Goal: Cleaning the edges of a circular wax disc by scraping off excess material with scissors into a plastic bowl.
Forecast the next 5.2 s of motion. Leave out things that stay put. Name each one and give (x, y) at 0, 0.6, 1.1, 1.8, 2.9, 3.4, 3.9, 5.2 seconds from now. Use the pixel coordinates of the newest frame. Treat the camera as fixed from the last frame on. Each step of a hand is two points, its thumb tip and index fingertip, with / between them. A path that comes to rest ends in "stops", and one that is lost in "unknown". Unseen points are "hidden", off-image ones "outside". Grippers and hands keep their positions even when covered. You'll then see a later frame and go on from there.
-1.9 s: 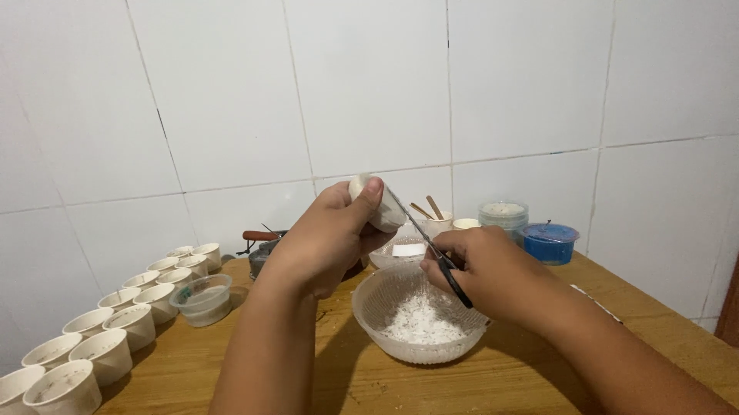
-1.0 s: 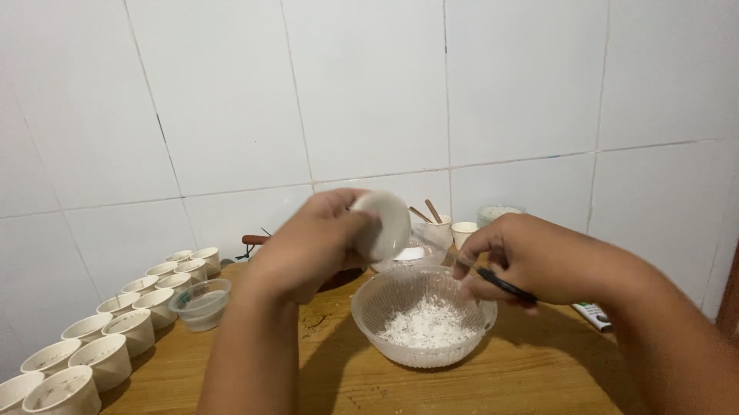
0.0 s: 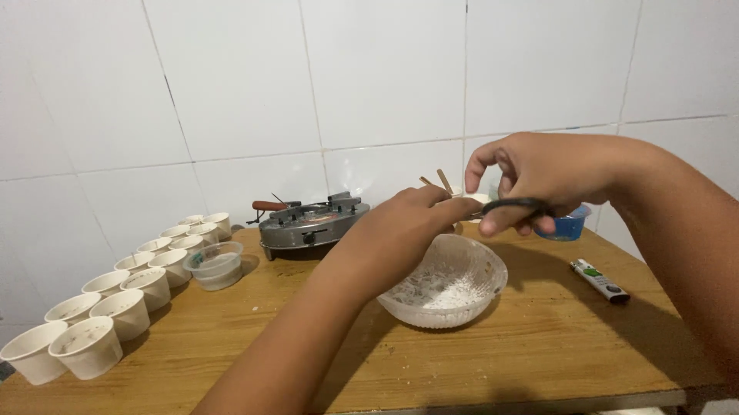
white circular wax disc: hidden hidden hidden hidden (241, 245) (244, 247) hidden (434, 221)
black-handled scissors: (487, 209) (485, 196) (399, 168) (234, 200) (228, 210) (231, 212) (285, 200) (479, 189)
left hand: (428, 238)/(478, 212) (455, 210)/(468, 193) (385, 196)/(390, 186) (239, 225)/(245, 219) (234, 233)/(244, 228) (237, 233)/(247, 227) (290, 228)/(295, 212) (441, 220)/(441, 191)
right hand: (480, 236)/(475, 205) (490, 166)/(494, 174) (460, 271)/(434, 211) outside/(415, 406) (413, 414)/(383, 384) outside/(373, 378) (437, 286)/(409, 217) (493, 162)/(498, 175)

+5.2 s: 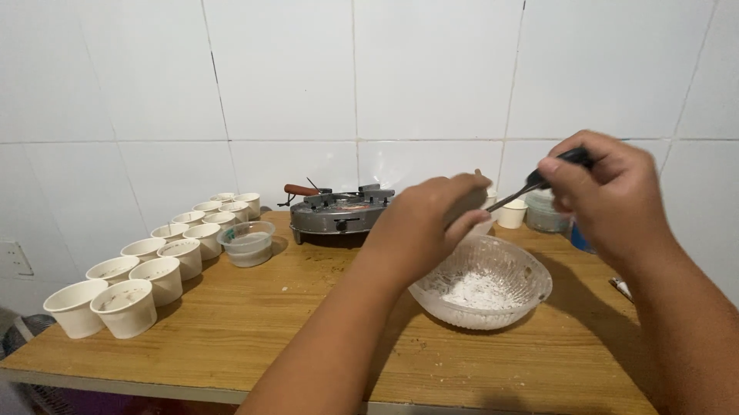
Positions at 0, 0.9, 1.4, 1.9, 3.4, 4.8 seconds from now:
white circular wax disc: (475, 217) (436, 203) (440, 204) (445, 203) (450, 174) (443, 190)
black-handled scissors: (525, 189) (531, 134) (566, 142) (537, 154) (496, 197) (509, 212)
left hand: (483, 216)/(485, 187) (438, 191)/(442, 192) (445, 193)/(441, 185) (451, 204)/(451, 173) (472, 145)/(459, 145) (467, 169)/(452, 176)
right hand: (544, 162)/(548, 176) (602, 125)/(549, 119) (555, 167)/(556, 130) (518, 182)/(519, 156) (485, 226)/(480, 180) (533, 245)/(493, 210)

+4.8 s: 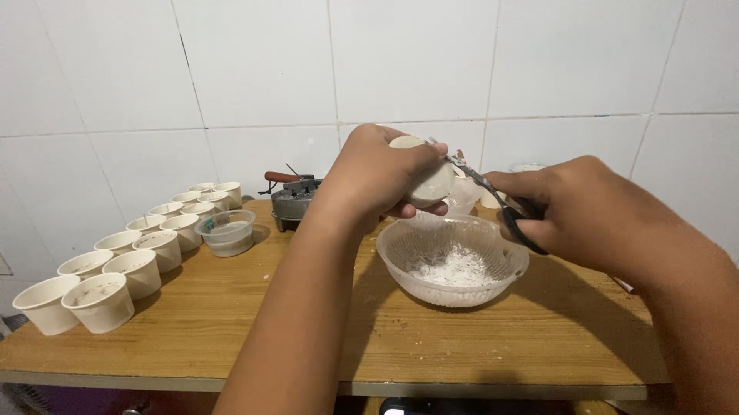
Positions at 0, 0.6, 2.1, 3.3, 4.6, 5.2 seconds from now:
white circular wax disc: (423, 172) (424, 175) (460, 187) hidden (465, 198) (451, 189)
black-handled scissors: (492, 193) (490, 201) (483, 184) (485, 180) (520, 229) (548, 221)
left hand: (447, 149)/(432, 157) (448, 152)/(420, 158) (458, 207)/(470, 179) (463, 206)/(476, 181) (480, 249)/(447, 208) (457, 210)/(456, 203)
right hand: (516, 225)/(476, 191) (516, 234)/(503, 237) (545, 138)/(545, 155) (496, 244)/(451, 203) (537, 246)/(504, 240) (568, 238)/(547, 237)

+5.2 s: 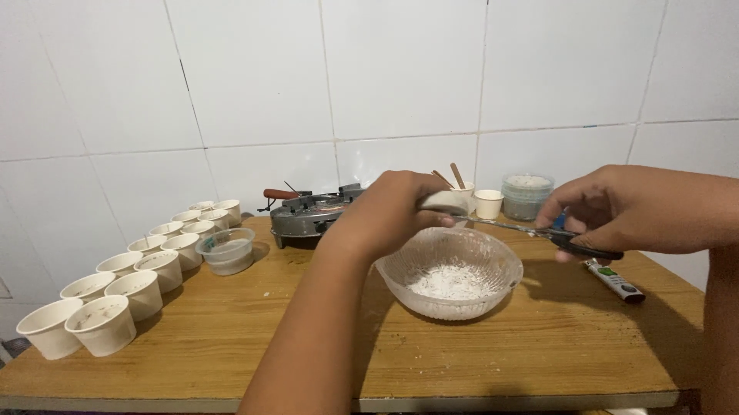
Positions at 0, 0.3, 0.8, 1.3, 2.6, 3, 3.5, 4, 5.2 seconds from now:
white circular wax disc: (445, 204) (432, 195) (442, 183) (439, 180) (472, 204) (458, 198) (442, 168) (418, 162) (402, 138)
black-handled scissors: (540, 233) (551, 235) (492, 180) (496, 181) (493, 168) (476, 182) (482, 185) (480, 201) (514, 225)
left hand: (452, 224)/(451, 218) (435, 198)/(422, 200) (439, 178)/(444, 176) (438, 192)/(443, 173) (460, 196)/(454, 177) (444, 198)/(437, 194) (430, 172)/(426, 159) (407, 153)/(408, 143) (388, 136)/(387, 131)
right hand: (561, 248)/(540, 248) (552, 239)/(540, 239) (495, 203)/(493, 190) (496, 207)/(491, 196) (483, 210)/(489, 175) (474, 226)/(481, 180) (481, 218)/(483, 192) (499, 225)/(471, 191) (497, 266)/(524, 253)

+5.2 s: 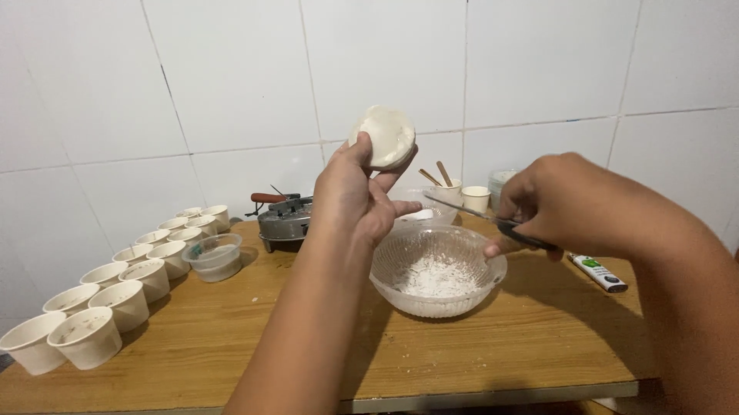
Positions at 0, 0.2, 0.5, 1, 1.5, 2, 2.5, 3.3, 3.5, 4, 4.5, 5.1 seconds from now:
white circular wax disc: (383, 137) (402, 142) (410, 146) (435, 152) (432, 150) (430, 150) (433, 146) (446, 169) (421, 180) (420, 170) (420, 171) (413, 187)
black-handled scissors: (497, 221) (497, 240) (498, 212) (500, 212) (500, 214) (495, 217) (501, 211) (507, 214) (493, 185) (465, 191) (464, 200) (463, 208)
left hand: (368, 135)/(369, 131) (387, 140)/(381, 139) (390, 141)/(395, 141) (418, 142)/(435, 157) (417, 143)/(440, 155) (415, 140)/(434, 151) (415, 136)/(435, 149) (436, 150)/(448, 154) (416, 166)/(419, 162) (416, 160)/(407, 152) (419, 162)/(415, 157) (417, 184)/(413, 180)
right hand: (482, 262)/(507, 249) (484, 275)/(513, 264) (474, 249)/(513, 243) (497, 231)/(508, 227) (469, 243)/(484, 235) (483, 233)/(481, 252) (468, 231)/(491, 245) (475, 233)/(506, 240) (474, 214)/(473, 217) (461, 220)/(462, 209) (473, 231)/(469, 212) (474, 234)/(471, 216)

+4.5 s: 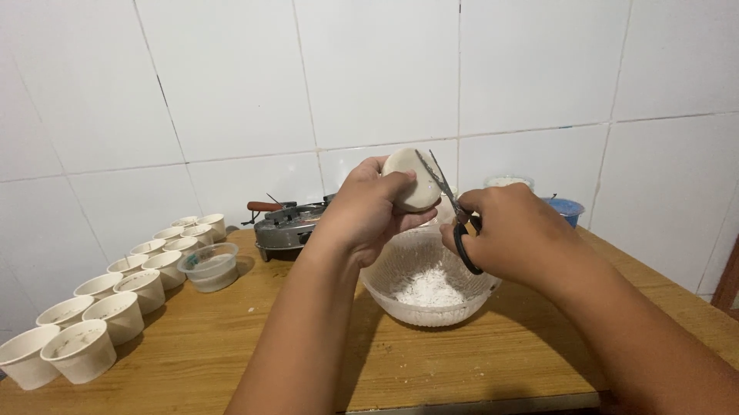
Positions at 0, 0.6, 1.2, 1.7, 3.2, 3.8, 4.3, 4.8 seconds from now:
white circular wax disc: (412, 180) (406, 196) (403, 193) (396, 188) (398, 191) (396, 193) (400, 189) (392, 181)
left hand: (411, 171)/(407, 166) (410, 194)/(406, 188) (407, 186)/(397, 182) (404, 182)/(396, 179) (403, 182)/(398, 188) (401, 185)/(396, 188) (405, 180)/(401, 185) (399, 175)/(387, 164)
right hand: (465, 239)/(461, 221) (467, 242)/(464, 224) (445, 235)/(455, 229) (457, 236)/(457, 222) (453, 235)/(464, 235) (455, 239)/(459, 234) (446, 235)/(460, 239) (437, 235)/(453, 241)

